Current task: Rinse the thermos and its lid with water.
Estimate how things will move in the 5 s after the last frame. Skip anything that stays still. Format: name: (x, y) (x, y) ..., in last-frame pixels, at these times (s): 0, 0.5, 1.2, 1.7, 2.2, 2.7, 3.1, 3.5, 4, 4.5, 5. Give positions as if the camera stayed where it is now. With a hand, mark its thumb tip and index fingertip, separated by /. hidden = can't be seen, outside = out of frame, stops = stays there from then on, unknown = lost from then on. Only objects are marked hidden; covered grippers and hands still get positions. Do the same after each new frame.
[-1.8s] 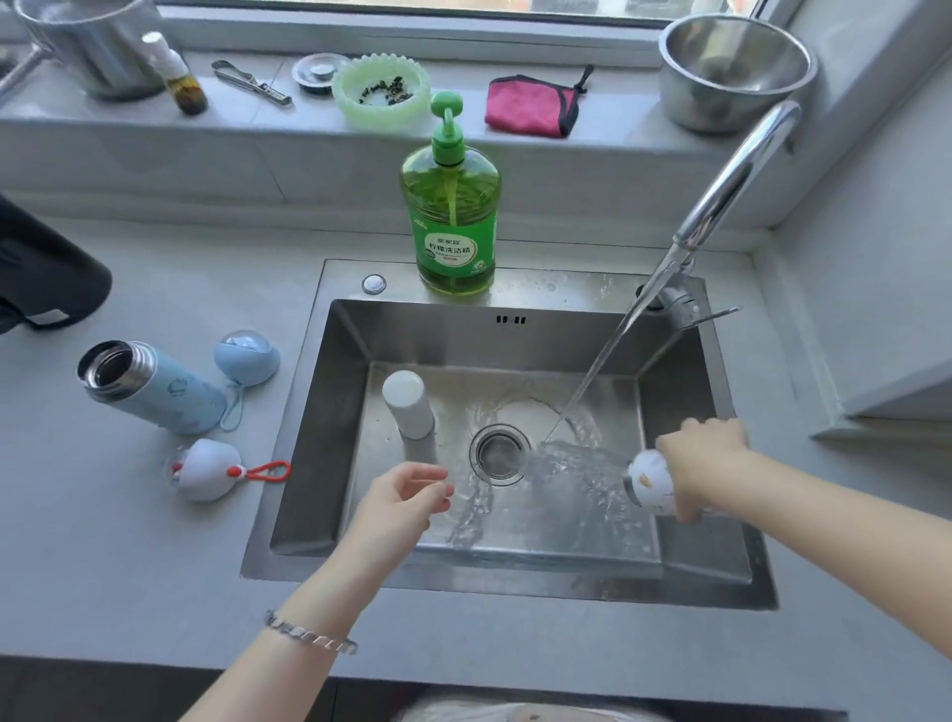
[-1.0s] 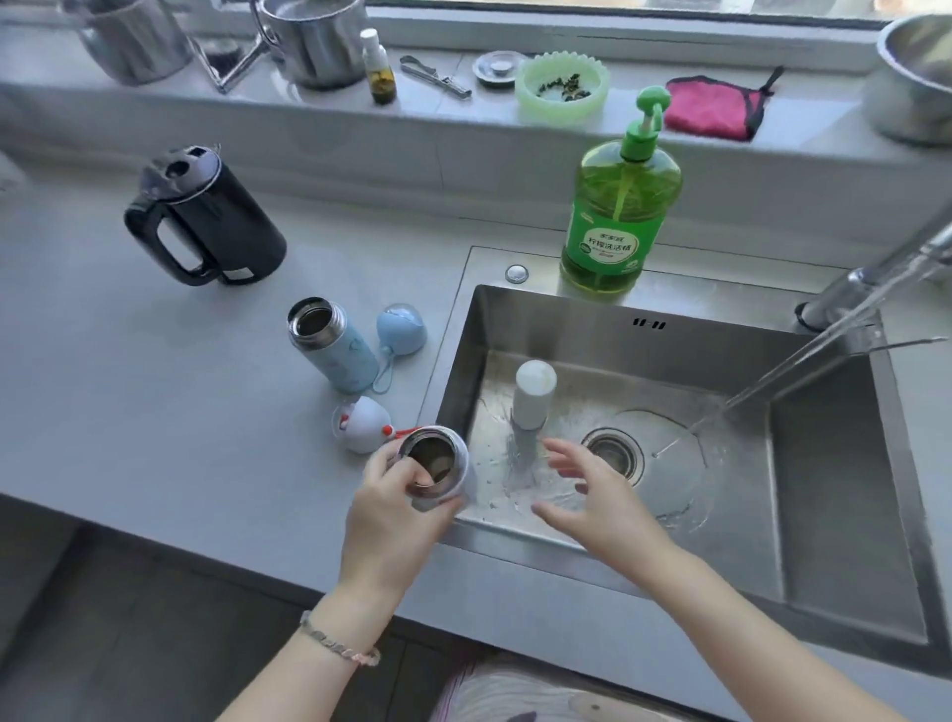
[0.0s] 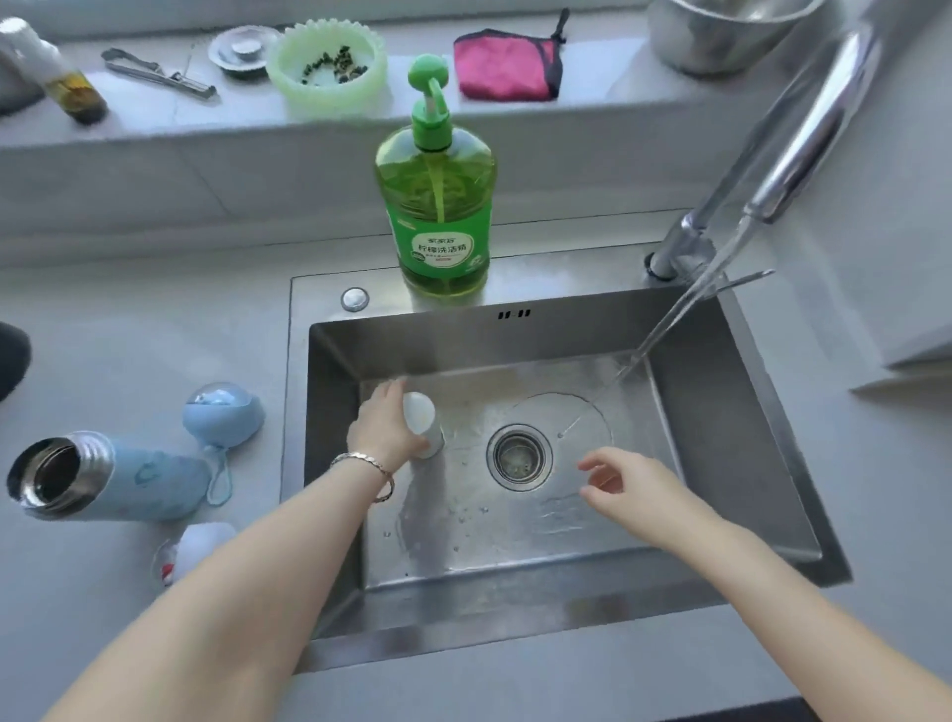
round white thermos lid: (415, 412) (511, 382) (678, 327) (678, 332) (658, 333) (661, 312) (673, 320) (669, 368) (379, 504) (105, 598) (129, 601)
left hand: (429, 438)/(404, 379) (527, 410)/(503, 354) (712, 358)/(668, 299) (645, 303)/(659, 338) (627, 307)/(639, 340) (633, 303)/(643, 311) (657, 321)/(654, 293) (685, 370)/(639, 339) (416, 520)/(356, 471) (144, 599)/(83, 580) (216, 540)/(208, 502)
right hand: (579, 485)/(570, 468) (602, 445)/(595, 425) (697, 335)/(681, 295) (702, 289)/(686, 336) (680, 307)/(655, 337) (684, 290)/(665, 287) (662, 353)/(673, 282) (653, 403)/(660, 306) (555, 530)/(523, 477) (462, 537)/(437, 532) (480, 507)/(469, 494)

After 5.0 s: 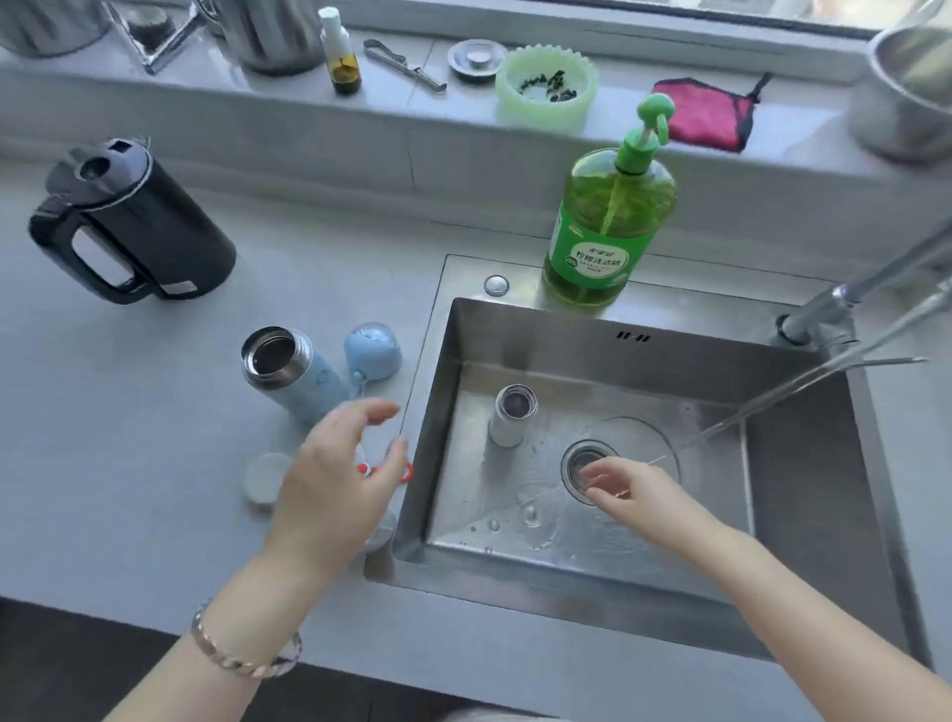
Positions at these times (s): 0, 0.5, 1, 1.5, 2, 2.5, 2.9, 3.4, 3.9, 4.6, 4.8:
plain white thermos: (512, 415) (518, 415) (633, 431) (834, 401) (827, 400) (695, 372) (777, 384) (822, 421) (806, 411) (819, 453) (860, 518)
left hand: (400, 437)/(401, 406) (534, 412)/(525, 413) (617, 384)/(607, 410) (774, 374)/(780, 390) (752, 385)/(787, 375) (628, 393)/(637, 389) (703, 365)/(715, 377) (831, 357)/(834, 373) (720, 394)/(740, 387) (653, 439)/(676, 436) (650, 453)/(669, 447)
right hand: (585, 490)/(573, 477) (673, 494)/(658, 480) (721, 505)/(710, 490) (940, 396)/(893, 397) (937, 401)/(908, 401) (781, 345)/(778, 316) (888, 331)/(865, 364) (839, 426)/(847, 373) (788, 417)/(839, 363) (793, 444)/(815, 393) (813, 519)/(807, 481)

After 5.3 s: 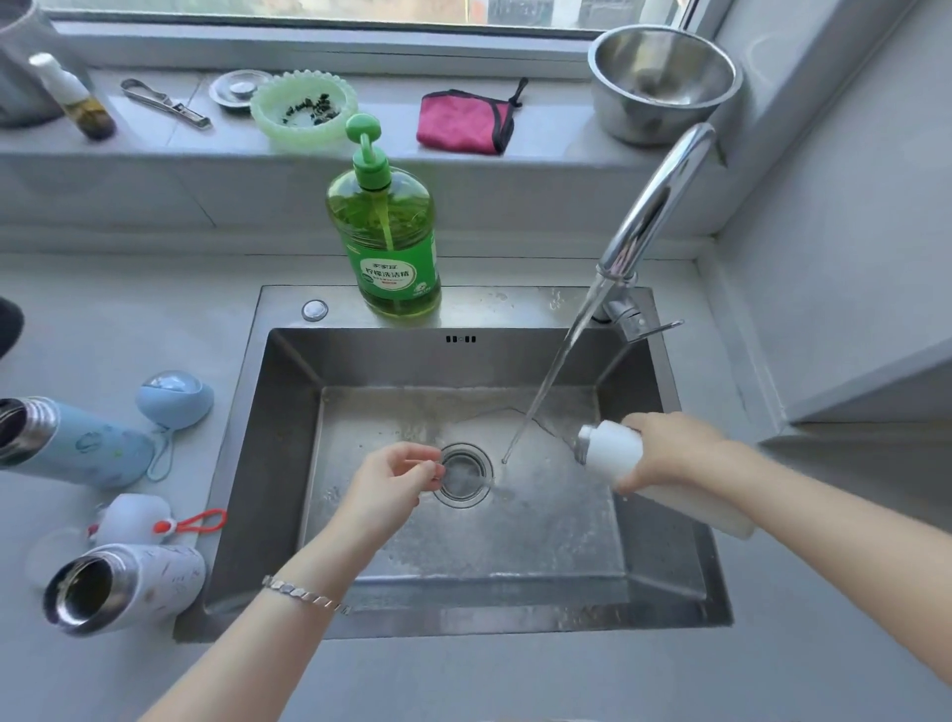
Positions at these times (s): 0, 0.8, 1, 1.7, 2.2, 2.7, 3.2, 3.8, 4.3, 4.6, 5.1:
plain white thermos: (663, 478) (582, 380) (581, 386) (620, 419) (539, 444) (578, 450) (569, 386) (578, 398) (637, 350) (650, 352) (625, 437)
left hand: (428, 464)/(444, 455) (603, 377)/(569, 335) (584, 359)/(567, 337) (485, 368)/(520, 385) (435, 431)/(462, 454) (518, 421)/(503, 426) (561, 387)/(516, 332) (455, 439)/(461, 427) (465, 433)/(473, 425) (453, 430)/(459, 422) (438, 467)/(444, 459)
right hand: (613, 484)/(619, 441) (542, 405)/(577, 346) (575, 387)/(601, 344) (688, 385)/(695, 364) (548, 417)/(574, 363) (651, 428)/(644, 419) (538, 422)/(569, 363) (546, 417)/(577, 366) (615, 341)/(647, 326) (618, 356)/(655, 333) (585, 451)/(623, 394)

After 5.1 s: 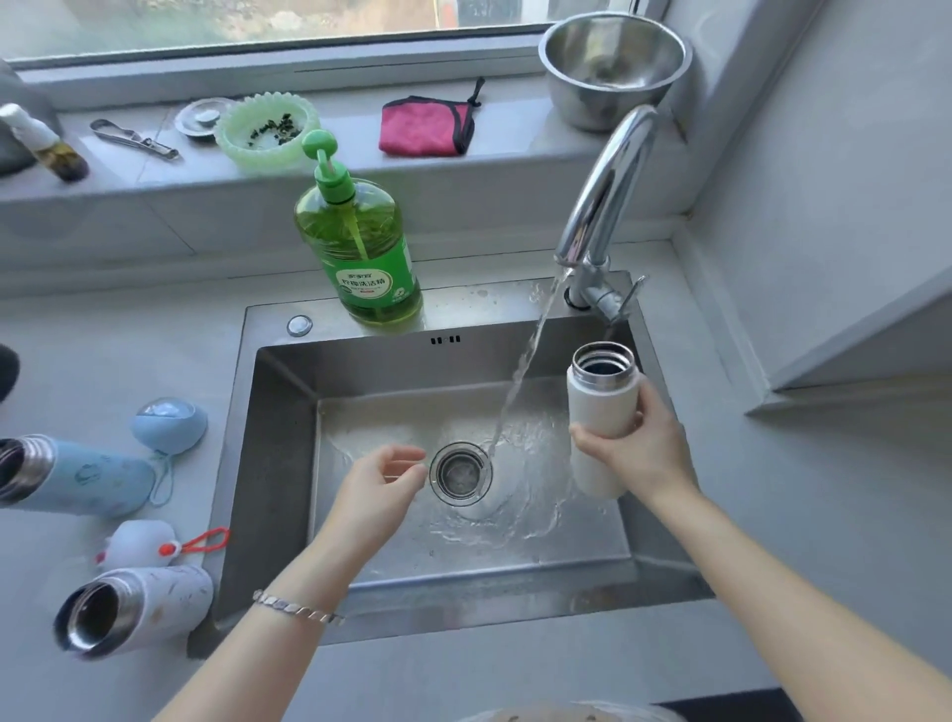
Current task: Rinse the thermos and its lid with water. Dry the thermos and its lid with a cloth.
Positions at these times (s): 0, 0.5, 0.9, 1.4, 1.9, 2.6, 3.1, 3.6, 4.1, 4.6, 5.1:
plain white thermos: (602, 418) (653, 517) (649, 529) (600, 547) (377, 370) (280, 305) (295, 452) (333, 598) (201, 540) (45, 506) (96, 522)
pink cloth with black trim: (427, 127) (427, 127) (427, 127) (427, 127) (427, 127) (430, 141) (295, 390) (377, 552) (281, 508) (122, 500) (134, 508)
left hand: (425, 465)/(429, 456) (399, 524)/(404, 512) (390, 534)/(398, 526) (384, 521)/(386, 509) (299, 353)/(316, 368) (214, 292)/(240, 312) (237, 425)/(258, 455) (238, 555)/(258, 609) (103, 505)/(119, 526) (11, 457)/(8, 498) (29, 470)/(38, 502)
right hand: (565, 436)/(598, 377) (612, 552)/(605, 499) (597, 550)/(617, 511) (543, 555)/(562, 522) (324, 376)/(337, 342) (433, 145)/(440, 131) (255, 410)/(271, 430) (323, 633)/(345, 500) (291, 523)/(231, 452) (66, 542)/(99, 431) (41, 510)/(112, 452)

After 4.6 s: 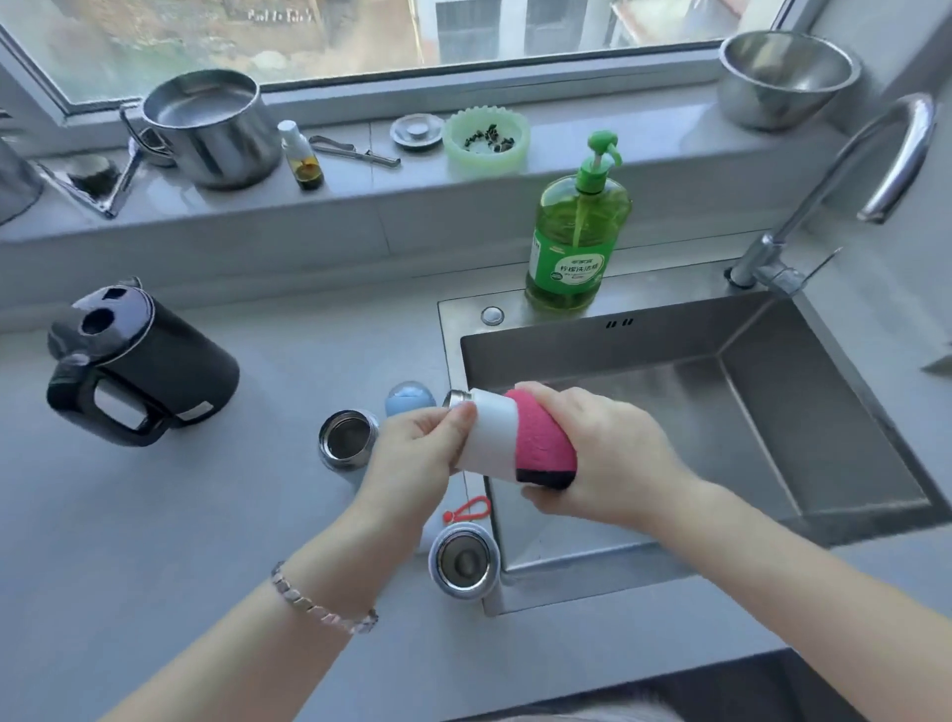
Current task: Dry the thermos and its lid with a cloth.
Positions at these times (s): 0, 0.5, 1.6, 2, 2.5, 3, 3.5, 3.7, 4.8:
plain white thermos: (521, 438) (563, 450) (605, 431) (599, 452) (604, 462) (588, 414) (574, 448) (570, 442) (606, 504)
pink cloth with black trim: (547, 438) (576, 441) (588, 437) (584, 453) (639, 446) (592, 417) (630, 451) (642, 417) (655, 434)
left hand: (469, 401)/(493, 431) (486, 411)/(509, 435) (507, 414)/(527, 428) (507, 421)/(526, 436) (508, 431)/(539, 452) (490, 420)/(513, 428) (475, 440)/(506, 459) (468, 437)/(504, 455) (652, 479)/(611, 436)
right hand: (525, 472)/(515, 380) (542, 435)/(533, 397) (544, 459)/(537, 394) (560, 471)/(550, 397) (622, 500)/(566, 419) (546, 431)/(542, 382) (643, 378)/(608, 393) (635, 393)/(636, 365) (650, 394)/(595, 369)

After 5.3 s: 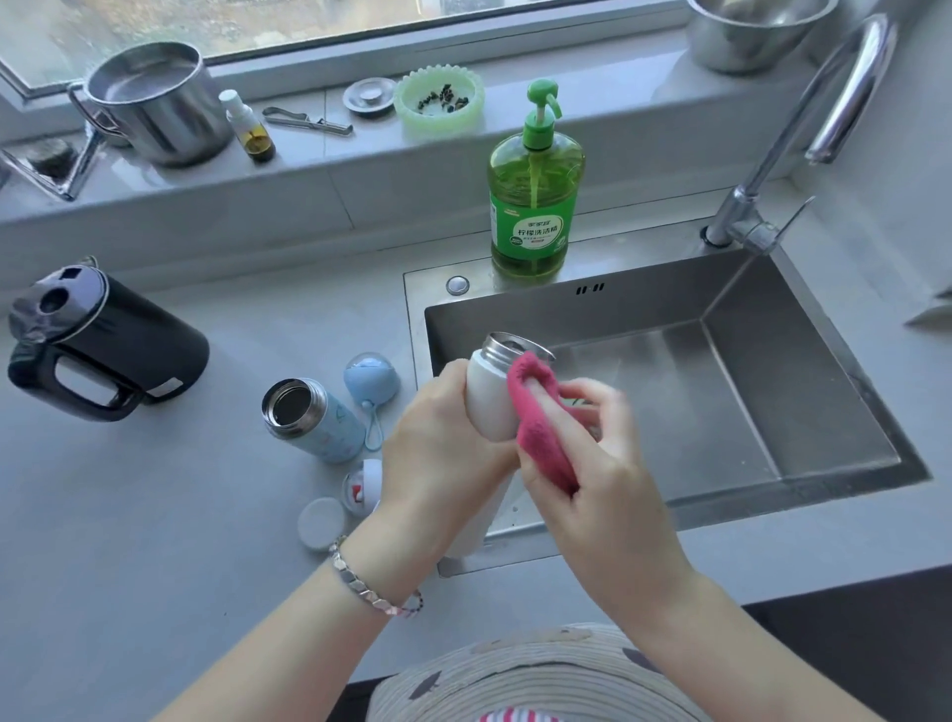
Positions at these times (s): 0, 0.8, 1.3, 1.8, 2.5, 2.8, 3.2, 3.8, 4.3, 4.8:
white patterned thermos: (412, 527) (412, 527) (412, 527) (412, 527) (412, 527) (404, 525) (419, 514) (514, 327) (517, 390) (507, 439)
plain white thermos: (485, 439) (501, 464) (146, 488) (171, 433) (184, 430) stops
pink cloth with black trim: (544, 421) (598, 457) (554, 480) (522, 482) (573, 509) (593, 522) (615, 520) (656, 508) (656, 406) (536, 437)
left hand: (543, 413)/(501, 395) (564, 486)/(558, 411) (194, 458)/(120, 457) (210, 417)/(144, 417) (433, 543)/(405, 499) (415, 528)/(399, 551) (404, 489)/(404, 512) (482, 368)/(505, 362) (465, 384)/(479, 393) (474, 431)/(502, 437)
right hand: (524, 441)/(517, 374) (579, 394)/(546, 374) (537, 439)/(531, 464) (507, 438)/(501, 464) (553, 486)/(549, 469) (570, 498)/(568, 481) (596, 498)/(593, 482) (634, 481)/(633, 465) (625, 417)/(627, 350) (525, 373)/(512, 393)

